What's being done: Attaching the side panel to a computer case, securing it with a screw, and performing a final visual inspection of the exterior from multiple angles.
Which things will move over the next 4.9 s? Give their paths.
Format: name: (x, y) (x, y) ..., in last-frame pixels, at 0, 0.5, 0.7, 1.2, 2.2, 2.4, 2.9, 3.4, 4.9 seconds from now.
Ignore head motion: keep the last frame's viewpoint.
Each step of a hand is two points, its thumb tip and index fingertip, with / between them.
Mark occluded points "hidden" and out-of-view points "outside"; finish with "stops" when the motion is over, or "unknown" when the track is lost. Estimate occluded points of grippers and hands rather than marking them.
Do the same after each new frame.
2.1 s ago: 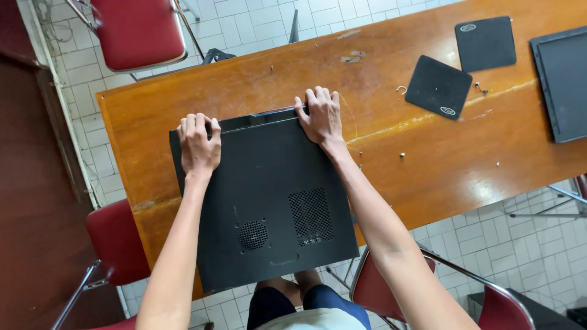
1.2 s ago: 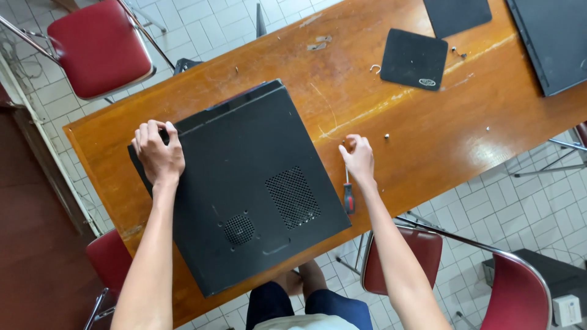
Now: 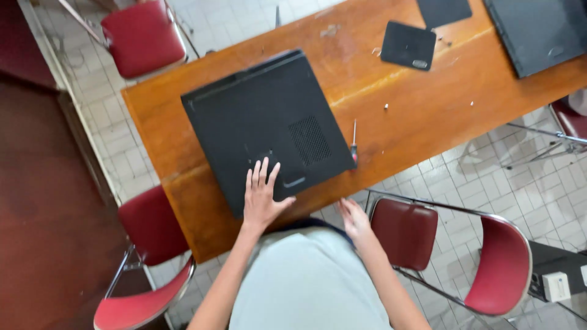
screwdriver with red and gray handle: (354, 147) (354, 147) (354, 147) (354, 147) (357, 154) (371, 160) (412, 179) (419, 198) (392, 286)
small metal screw: hidden hidden (311, 200) (312, 212) hidden hidden (354, 165) (360, 183) (342, 230)
left hand: (293, 201)/(278, 164) (313, 213)/(310, 190) (309, 214)/(313, 208) (315, 219)/(314, 215) (319, 195)/(320, 191) (323, 182)/(325, 178) (348, 163)/(351, 162) (366, 182)/(367, 181) (358, 262)/(349, 240)
right hand: (341, 198)/(349, 197) (327, 196)/(333, 193) (314, 203)/(322, 198) (314, 214)/(321, 206) (352, 163)/(354, 159) (374, 170)/(365, 170) (405, 186)/(414, 196) (413, 205)/(422, 212) (387, 290)/(391, 287)

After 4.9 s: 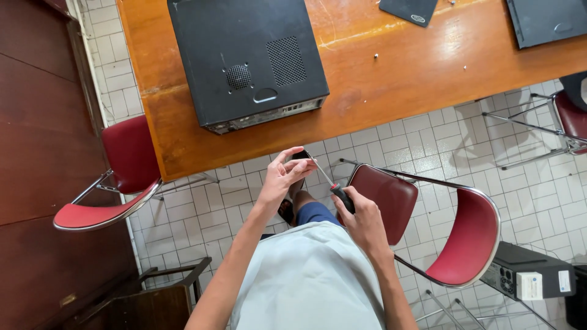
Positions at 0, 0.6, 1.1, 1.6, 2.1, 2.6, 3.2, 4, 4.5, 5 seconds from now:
screwdriver with red and gray handle: (335, 187) (342, 150) (345, 127) (343, 126) (335, 126) (334, 127) (333, 125) (329, 125) (332, 122) (333, 121)
small metal screw: (305, 150) (333, 119) (330, 106) (326, 105) (322, 102) (320, 103) (320, 101) hidden hidden hidden
left hand: (307, 162)/(304, 148) (312, 115)/(305, 85) (305, 109)/(326, 81) (302, 111)/(325, 85) (306, 109)/(332, 75) (303, 110)/(330, 76) (304, 110)/(330, 75) (305, 112)/(330, 74) (296, 114)/(326, 77) (301, 121)/(329, 76)
right hand: (332, 199)/(338, 200) (334, 160)/(334, 169) (339, 147)/(339, 148) (335, 143)/(335, 146) (327, 139)/(327, 142) (328, 140)/(327, 142) (327, 136)/(326, 140) (321, 135)/(322, 138) (322, 133)/(328, 137) (325, 131)/(325, 137)

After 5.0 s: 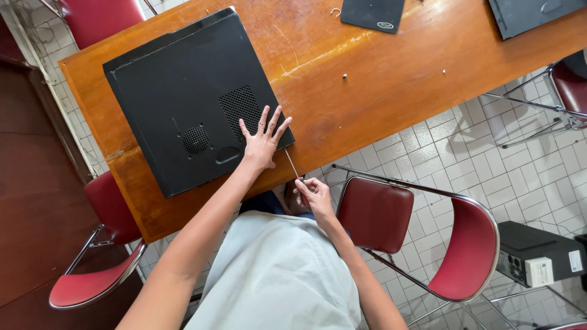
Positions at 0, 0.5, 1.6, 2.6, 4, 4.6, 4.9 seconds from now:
right hand: (295, 182)/(297, 186) (296, 179)/(295, 187) (292, 180)/(294, 187) (286, 162)/(281, 175) (287, 180)/(290, 188) (286, 187)/(287, 179) (289, 176)/(299, 192)

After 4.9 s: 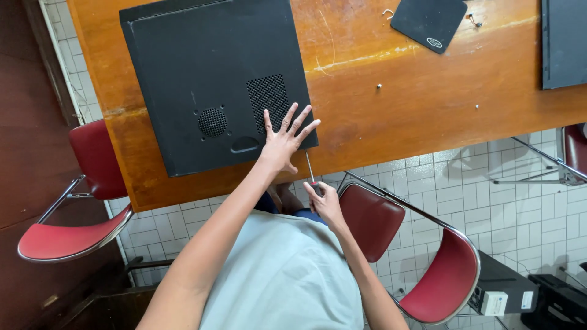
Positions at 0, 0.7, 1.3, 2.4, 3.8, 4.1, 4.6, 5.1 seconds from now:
left hand: (293, 174)/(319, 121) (287, 183)/(319, 123) (292, 188)/(319, 123) (287, 179)/(318, 124) (297, 173)/(315, 130) (260, 213)/(265, 204) (161, 132)/(141, 128) (173, 127)/(146, 121)
right hand: (303, 181)/(309, 199) (297, 190)/(306, 200) (313, 180)/(310, 199) (312, 184)/(312, 189) (302, 190)/(306, 193) (312, 188)/(312, 179) (308, 185)/(312, 193) (304, 187)/(311, 187)

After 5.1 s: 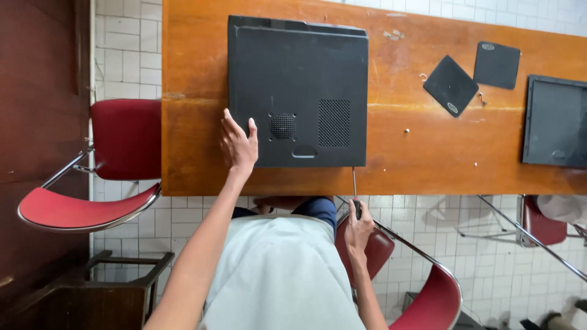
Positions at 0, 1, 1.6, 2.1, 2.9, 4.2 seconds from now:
screwdriver with red and gray handle: (356, 199) (357, 197) (360, 198) (358, 196) (358, 195) (370, 165)
left hand: (251, 121)/(228, 110) (253, 121)/(227, 109) (258, 122)/(226, 109) (266, 124)/(226, 109) (267, 122)/(226, 108) (265, 118)/(233, 105)
right hand: (350, 199)/(353, 201) (349, 197)/(350, 200) (355, 200)/(353, 201) (362, 193)/(348, 199) (357, 196)/(346, 195) (402, 130)/(410, 135)

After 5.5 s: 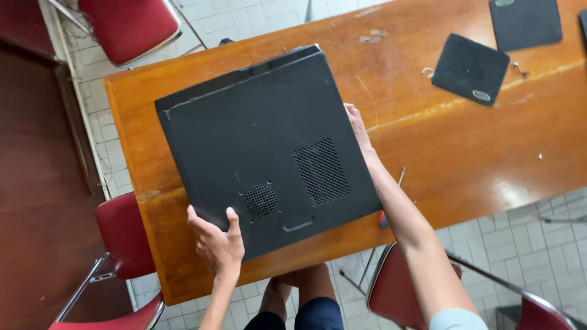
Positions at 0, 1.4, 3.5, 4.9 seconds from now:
black computer case: (270, 151) (257, 202) stops
small metal screw: hidden outside (239, 299) (238, 308)
left hand: (229, 209)/(192, 207) (292, 320)/(283, 294) (251, 261)/(237, 269) (243, 268)/(227, 283)
right hand: (336, 124)/(329, 120) (299, 318)/(306, 306) outside outside

